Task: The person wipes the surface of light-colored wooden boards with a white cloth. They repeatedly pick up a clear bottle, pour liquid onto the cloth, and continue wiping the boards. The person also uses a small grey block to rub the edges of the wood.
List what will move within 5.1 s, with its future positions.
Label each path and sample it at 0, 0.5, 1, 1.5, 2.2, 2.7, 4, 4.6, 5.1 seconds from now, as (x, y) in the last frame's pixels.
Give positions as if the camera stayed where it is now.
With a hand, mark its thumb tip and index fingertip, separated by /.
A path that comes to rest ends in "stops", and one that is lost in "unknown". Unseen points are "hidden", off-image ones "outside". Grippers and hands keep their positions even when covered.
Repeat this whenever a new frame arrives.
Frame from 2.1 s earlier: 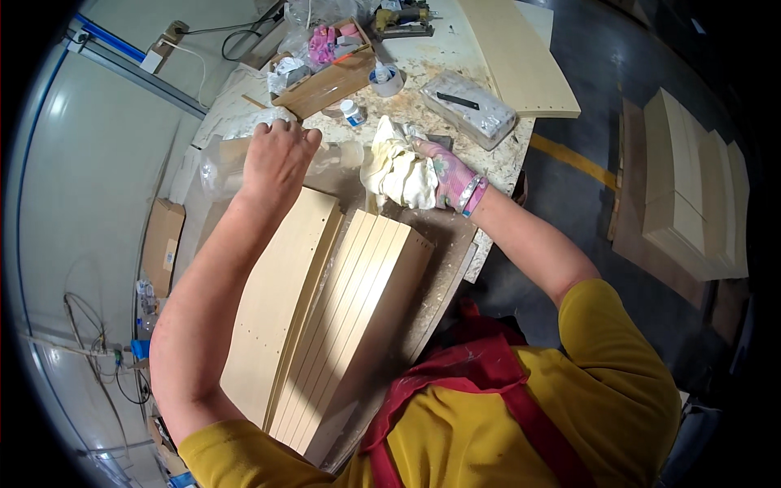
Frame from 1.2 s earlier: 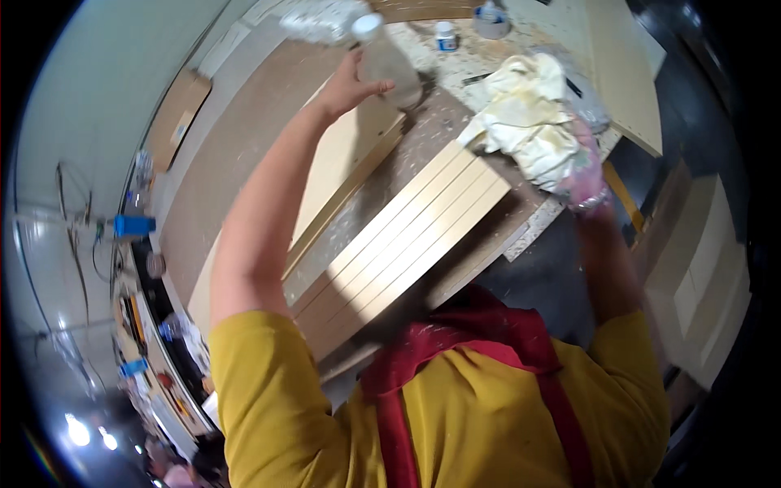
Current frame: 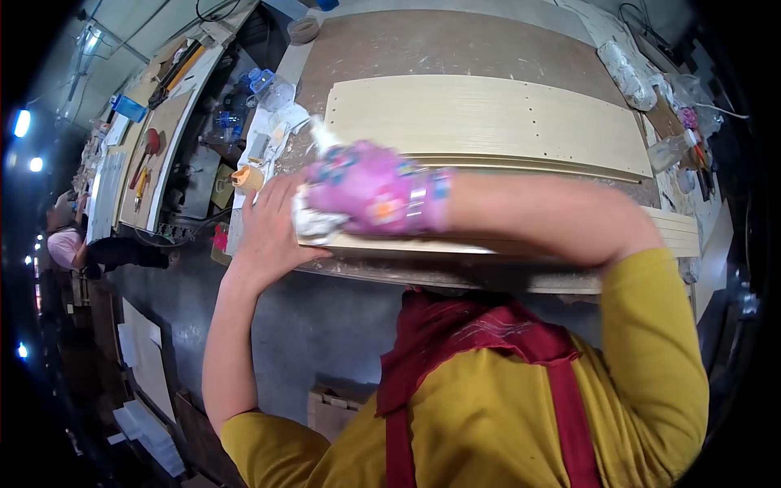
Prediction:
white cloth: (317, 210) (348, 202) (377, 200) (344, 201) (318, 184) (334, 189) (655, 205) (585, 205) (612, 227)
bundle of light wooden boards: (488, 242) (481, 230) (472, 220) (484, 218) (474, 202) (471, 210) (501, 226) (515, 229) (590, 214)
left hand: (323, 250)/(305, 181) (312, 249)/(293, 175) (312, 250)/(268, 171) (322, 246)/(285, 178) (317, 231)/(293, 171) (314, 233)/(289, 176) (273, 239)/(269, 195) (403, 258)/(424, 176) (500, 255)/(523, 179)
right hand: (360, 222)/(334, 202) (383, 215)/(350, 195) (397, 209)/(366, 187) (367, 204)/(328, 187) (355, 190)/(321, 173) (362, 196)/(330, 176) (644, 223)/(650, 201) (580, 241)/(592, 217) (615, 248)/(625, 224)

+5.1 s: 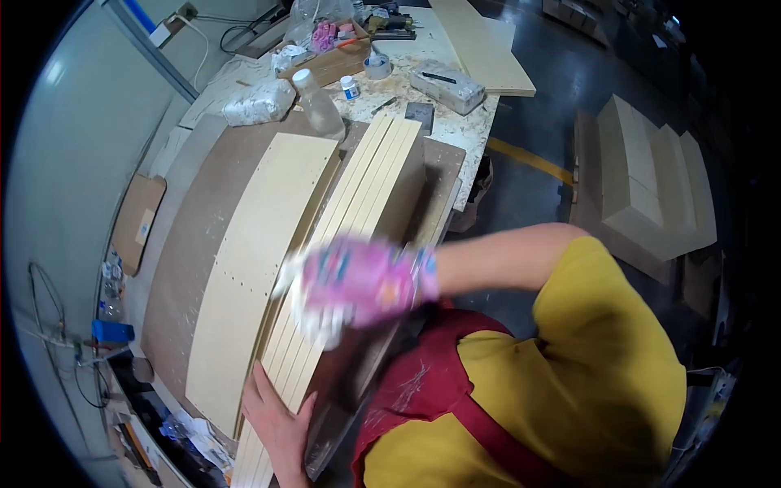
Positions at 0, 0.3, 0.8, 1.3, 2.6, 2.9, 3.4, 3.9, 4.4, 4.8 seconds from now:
white cloth: (312, 305) (425, 113) (360, 146) (413, 172) (384, 203) (357, 232) (415, 170) (390, 216) (386, 215) (410, 189)
bundle of light wooden boards: (342, 250) (342, 248) (345, 238) (355, 225) (374, 186) (371, 191) (375, 198) (377, 197) (381, 180) (361, 197)
left hand: (314, 402)/(255, 369) (322, 382)/(263, 340) (334, 339)/(280, 293) (355, 315)/(285, 273) (395, 209)/(336, 167) (396, 211)/(329, 173) (397, 220)/(325, 182) (398, 220)/(328, 177) (399, 205)/(349, 158) (398, 191)/(356, 144)
right hand: (340, 298)/(318, 280) (431, 98)/(425, 99) (389, 116)/(377, 119) (422, 141)/(416, 143) (412, 146)/(407, 139) (400, 158)/(391, 153) (424, 109)/(418, 108) (413, 162)/(405, 151) (404, 166)/(394, 162) (406, 135)/(398, 140)

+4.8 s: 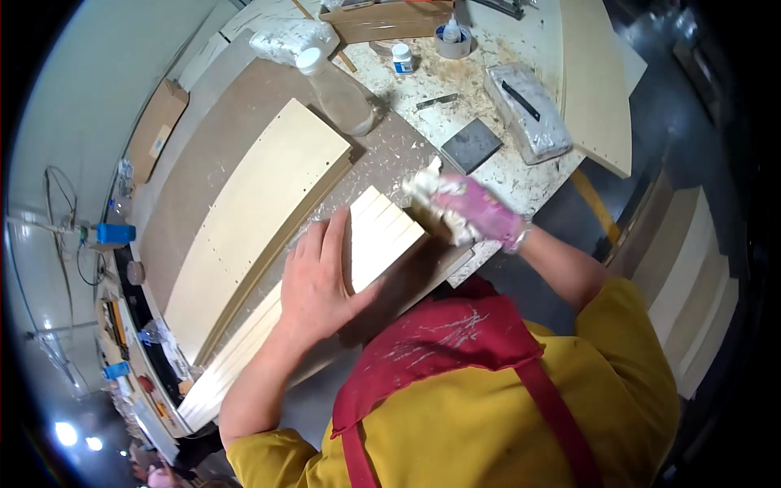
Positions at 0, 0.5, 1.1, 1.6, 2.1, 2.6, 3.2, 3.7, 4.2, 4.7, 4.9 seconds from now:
white cloth: (433, 201) (459, 176) (440, 154) (437, 165) stops
small grey block: hidden hidden hidden hidden hidden hidden hidden hidden (370, 170) (413, 181) (408, 167)
bundle of light wooden boards: (320, 287) (313, 291) (300, 304) (267, 337) (310, 326) (332, 324) (308, 318) (314, 307) (323, 289) (309, 279) (310, 283)
left hand: (371, 280)/(340, 209) (372, 278)/(340, 210) (375, 272)/(344, 207) (397, 269)/(346, 198) (142, 338)/(140, 334) (177, 350)/(171, 345) (168, 336)/(161, 335) (150, 327)/(146, 328) (364, 178)/(361, 139) (419, 195)/(406, 163) (413, 186)/(399, 154)
right hand: (428, 187)/(419, 184) (443, 184)/(433, 164) (428, 151)/(416, 144) (428, 146)/(408, 129) (475, 128)/(447, 125) (471, 152)/(446, 153) (453, 150)/(415, 161) (451, 149)/(415, 158) (412, 195)/(398, 173) (406, 197)/(397, 175) (407, 203)/(392, 176)

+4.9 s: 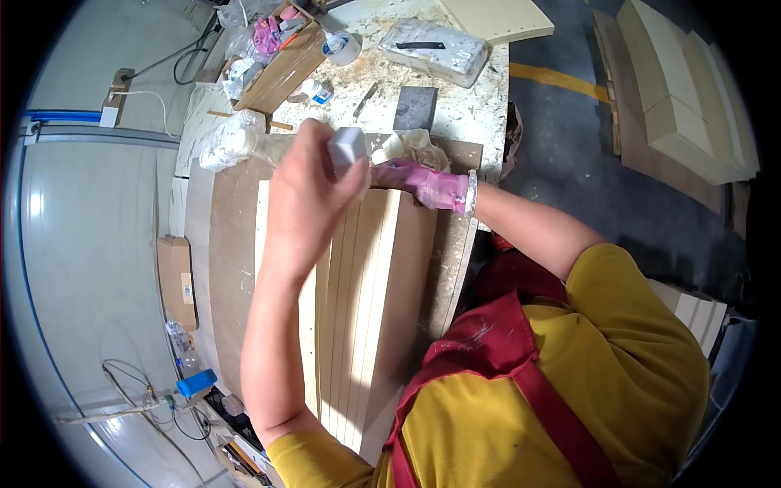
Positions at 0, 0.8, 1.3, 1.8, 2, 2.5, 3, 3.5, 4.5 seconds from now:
small grey block: (349, 152) (363, 153) (349, 153) (252, 223) (314, 193) (325, 176) (369, 158) (374, 154) (286, 241)
bundle of light wooden boards: (364, 311) (361, 308) (360, 309) (371, 306) (373, 307) (368, 308) (376, 300) (374, 296) (416, 288)
left hand: (364, 163)/(337, 149) (377, 166)/(348, 153) (358, 165)/(330, 153) (245, 224)/(240, 215) (306, 198)/(291, 180) (329, 185)/(302, 164) (393, 285)/(340, 226) (394, 283)/(343, 228) (294, 260)/(267, 250)
right hand: (397, 191)/(368, 178) (373, 173)/(364, 185) (395, 191)/(362, 181) (400, 189)/(366, 177) (398, 172)/(373, 169) (345, 188)/(314, 163) (381, 181)/(364, 148) (378, 175)/(378, 138) (302, 228)/(265, 201)

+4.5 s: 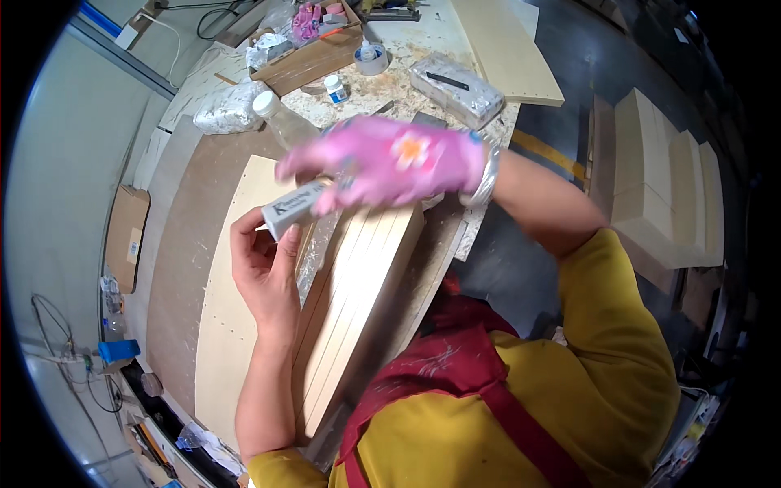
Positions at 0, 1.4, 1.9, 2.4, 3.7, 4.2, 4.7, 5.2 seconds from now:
white cloth: hidden (412, 165) hidden hidden (359, 167) (266, 431) outside outside
small grey block: (297, 206) (314, 200) (254, 159) (177, 464) hidden hidden (226, 455) (226, 455)
bundle of light wooden boards: (351, 305) (351, 305) (351, 305) (288, 440) (352, 314) (291, 455) (273, 476) (270, 468)
left hand: (297, 229)/(269, 211) (312, 228)/(308, 214) (268, 202)/(240, 199) (187, 441)/(179, 444) (309, 463)/(258, 438) (284, 434)/(213, 413) outside outside/(259, 482)
right hand: (325, 196)/(289, 159) (407, 165)/(409, 155) (366, 238)/(339, 212) (346, 415)/(281, 364) (378, 154)/(364, 145) (245, 427)/(224, 405) (303, 474)/(261, 478) (300, 476)/(260, 470)

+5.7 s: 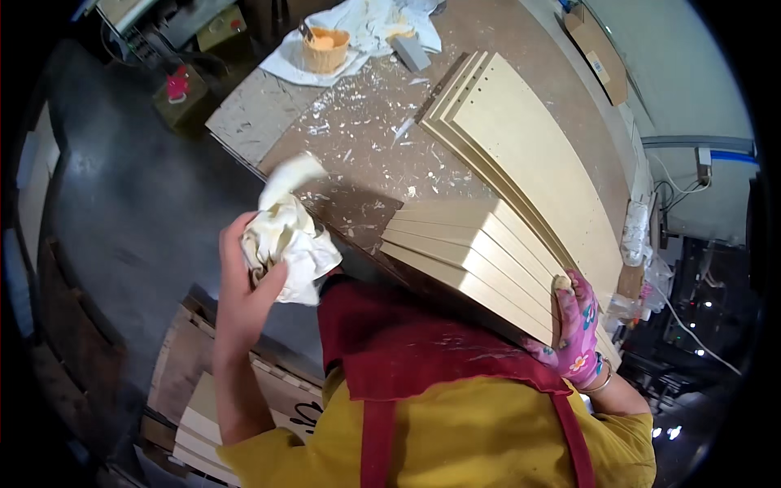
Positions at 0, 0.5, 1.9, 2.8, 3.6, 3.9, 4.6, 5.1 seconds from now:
white cloth: (290, 242) (329, 227) (354, 232) (354, 216) (423, 203) (370, 342) (367, 298) (328, 313)
bundle of light wooden boards: (494, 268) (516, 296) (511, 285) (502, 292) (481, 264) (484, 288) stops
left hand: (286, 264)/(263, 220) (317, 224)/(310, 196) (394, 231)/(389, 216) (420, 249)/(428, 233) (477, 170)/(471, 155) (410, 281)/(386, 201) (383, 248)/(339, 210) (310, 217)/(317, 197)
right hand: (525, 340)/(557, 281) (521, 344)/(568, 273) (516, 344)/(560, 269) (514, 339)/(558, 267) (510, 331)/(549, 266) (502, 345)/(550, 275) (601, 320)/(626, 286) (635, 303)/(641, 302)

